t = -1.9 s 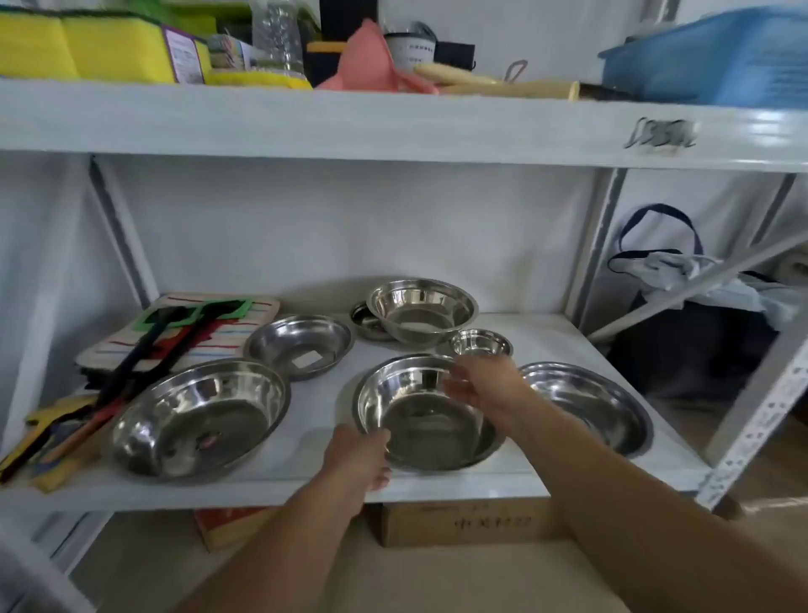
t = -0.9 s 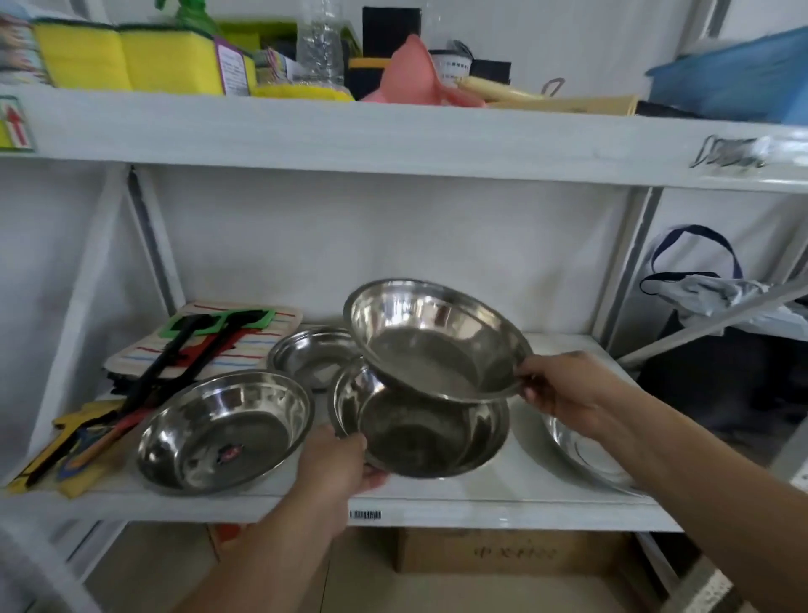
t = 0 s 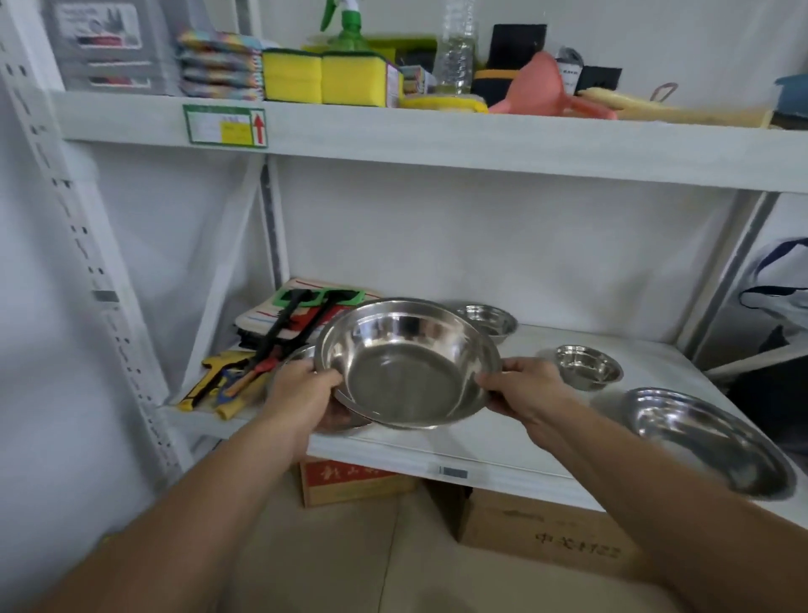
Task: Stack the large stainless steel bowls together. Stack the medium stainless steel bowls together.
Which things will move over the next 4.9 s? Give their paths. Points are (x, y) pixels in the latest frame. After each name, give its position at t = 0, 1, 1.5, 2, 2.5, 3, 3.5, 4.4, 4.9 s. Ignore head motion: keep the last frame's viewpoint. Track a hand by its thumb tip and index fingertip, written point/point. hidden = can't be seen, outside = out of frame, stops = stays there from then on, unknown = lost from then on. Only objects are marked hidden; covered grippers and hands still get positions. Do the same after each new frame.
large steel bowl: (408, 363) (352, 378) stops
medium steel bowl with white label: (410, 334) (410, 334) (410, 334) (469, 301) (553, 321) (595, 385) (504, 396) (473, 408) (473, 408)
plain medium steel bowl: (704, 440) (704, 440) (704, 440) (704, 440) (709, 429) (605, 451) hidden hidden hidden
left hand: (341, 380)/(351, 377) (339, 357)/(332, 352) (432, 353)/(437, 360) (467, 338)/(473, 329) (526, 359)/(544, 364) (545, 394)/(541, 410) (464, 405)/(462, 406) (444, 388)/(438, 392) (480, 332)/(471, 335)
right hand: (476, 386)/(481, 380) (432, 387)/(447, 388) (558, 440)/(554, 432) (615, 453)/(610, 461) (730, 474)/(710, 477) (666, 446)/(640, 457) (584, 423)/(564, 432) (569, 429)/(562, 433) (596, 386)/(589, 392)

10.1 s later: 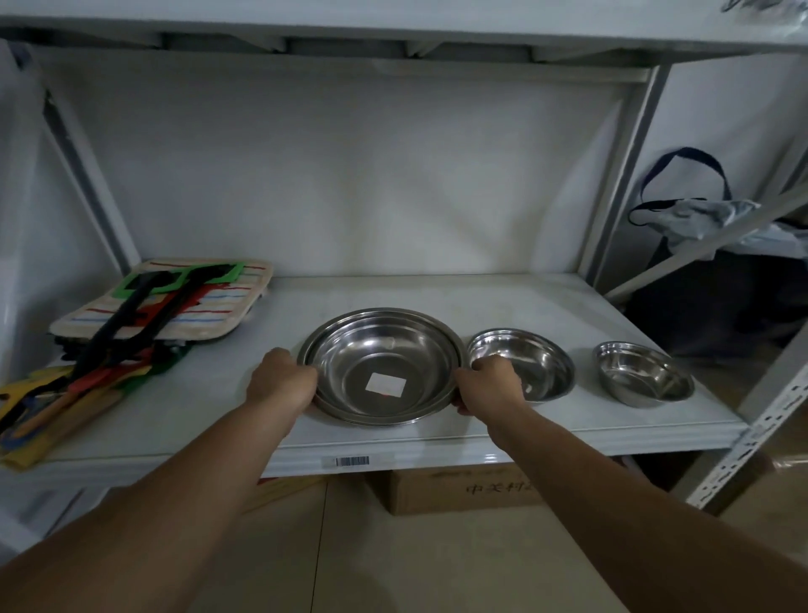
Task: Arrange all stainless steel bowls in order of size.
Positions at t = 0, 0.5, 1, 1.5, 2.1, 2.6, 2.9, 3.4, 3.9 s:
medium steel bowl with white label: (384, 369) (401, 374) (401, 374) (401, 374) (401, 374) (401, 374) (378, 406) stops
small steel bowl with red sticker: (524, 364) (524, 364) (519, 365) (474, 298) (384, 362) (373, 393) (383, 400) stops
smallest steel bowl: (644, 373) (644, 373) (645, 373) (648, 319) (440, 308) (373, 358) (380, 366) stops
left hand: (311, 371)/(297, 365) (520, 398)/(522, 406) (495, 394)/(501, 399) (444, 322)/(447, 326) (341, 377)/(343, 381) (304, 358)/(309, 364) (325, 342)/(297, 336) (350, 367)/(324, 351) (352, 362)/(321, 349)
right hand: (466, 379)/(465, 392) (641, 398)/(636, 399) (672, 408)/(671, 401) (677, 357)/(664, 351) (476, 343)/(464, 339) (414, 368)/(408, 372) (441, 340)/(451, 342) (422, 361)/(443, 351) (415, 357)/(439, 351)

